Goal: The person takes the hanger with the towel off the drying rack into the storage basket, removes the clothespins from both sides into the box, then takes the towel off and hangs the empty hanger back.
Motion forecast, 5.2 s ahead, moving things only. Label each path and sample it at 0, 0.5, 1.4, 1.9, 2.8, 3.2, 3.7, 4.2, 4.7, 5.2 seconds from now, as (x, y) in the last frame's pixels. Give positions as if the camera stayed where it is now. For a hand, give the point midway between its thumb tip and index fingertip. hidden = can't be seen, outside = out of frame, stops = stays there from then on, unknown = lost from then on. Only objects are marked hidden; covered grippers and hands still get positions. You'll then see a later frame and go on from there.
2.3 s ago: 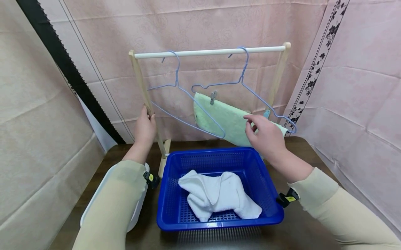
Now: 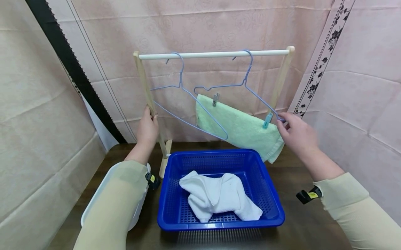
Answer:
blue wire hanger: (244, 85) (245, 85) (246, 85) (248, 83) (254, 74) (267, 81) (285, 92) (311, 101) (331, 111) (347, 121)
light green towel: (239, 127) (240, 127) (245, 130) (248, 128) (253, 126) (264, 135) (276, 146) (291, 156) (302, 166) (309, 176)
gray clothespin: (216, 100) (217, 100) (219, 102) (222, 100) (223, 93) (232, 100) (244, 109) (259, 117) (270, 124) (274, 135)
teal clothespin: (268, 121) (268, 121) (273, 121) (276, 117) (285, 114) (300, 123) (317, 139) (341, 154) (360, 167) (374, 180)
left hand: (152, 109) (153, 109) (153, 110) (154, 110) (154, 115) (153, 117) (154, 122) (151, 130) (149, 136) (145, 139)
right hand: (277, 119) (275, 117) (280, 115) (283, 112) (294, 107) (308, 116) (328, 136) (356, 152) (374, 168) (394, 180)

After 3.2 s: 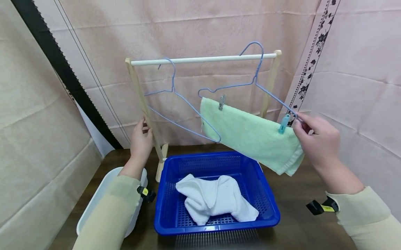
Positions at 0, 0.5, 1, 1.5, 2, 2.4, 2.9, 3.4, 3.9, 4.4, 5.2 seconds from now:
blue wire hanger: (254, 83) (272, 94) (296, 102) (315, 111) (330, 120) (317, 125) (279, 126) (249, 124) (231, 122) (216, 121) (207, 120)
light green towel: (251, 135) (263, 146) (276, 155) (287, 164) (294, 174) (285, 180) (260, 180) (243, 177) (229, 173) (219, 170) (213, 169)
gray clothespin: (222, 103) (233, 111) (247, 118) (258, 125) (262, 136) (251, 145) (226, 150) (206, 151) (193, 150) (182, 150) (174, 148)
teal clothespin: (284, 124) (301, 138) (322, 151) (341, 163) (354, 175) (349, 178) (317, 169) (289, 162) (271, 155) (257, 151) (248, 149)
left hand: (147, 122) (148, 126) (145, 134) (144, 140) (140, 144) (136, 145) (133, 147) (134, 149) (137, 150) (145, 153) (162, 151)
right hand: (296, 117) (316, 135) (343, 151) (361, 166) (380, 177) (372, 178) (337, 167) (305, 158) (285, 152) (269, 147) (260, 145)

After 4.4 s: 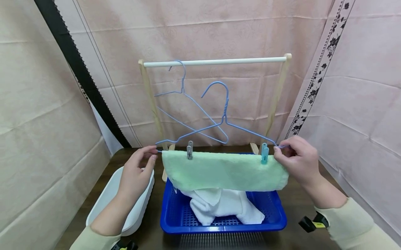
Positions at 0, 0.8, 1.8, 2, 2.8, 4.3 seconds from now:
blue wire hanger: (224, 122) (216, 121) stops
gray clothespin: (190, 150) (182, 148) (180, 149) (180, 149) (182, 151) (178, 153)
teal clothespin: (264, 153) (255, 151) stops
left hand: (155, 151) (171, 150) (178, 144) (179, 144) (182, 151) (172, 149)
right hand: (277, 149) (268, 147) (266, 146) stops

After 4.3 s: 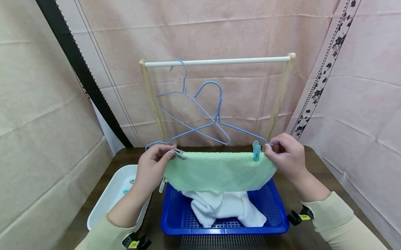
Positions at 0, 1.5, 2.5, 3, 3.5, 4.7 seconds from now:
gray clothespin: (179, 153) (161, 153) (145, 161) (142, 164) (139, 170) (131, 194)
left hand: (173, 150) (153, 150) (142, 157) (141, 162) (141, 169) (132, 194)

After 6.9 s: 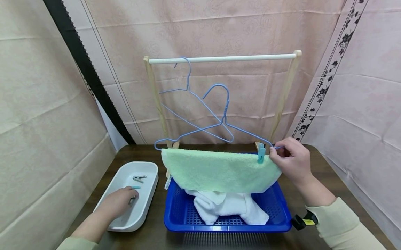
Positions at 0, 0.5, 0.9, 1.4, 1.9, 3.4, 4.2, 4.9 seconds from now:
left hand: (133, 200) (133, 201) (136, 194) (140, 185) (150, 183) (188, 170) (212, 162) (231, 156)

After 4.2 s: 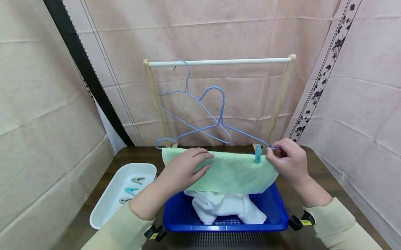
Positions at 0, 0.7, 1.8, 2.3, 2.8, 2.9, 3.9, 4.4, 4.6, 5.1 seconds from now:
light green towel: (221, 172) (223, 176) (227, 181) stops
left hand: (210, 162) (228, 156) (252, 151) (255, 154) (257, 152) (257, 152) (257, 153) (255, 152) (255, 151) (252, 149)

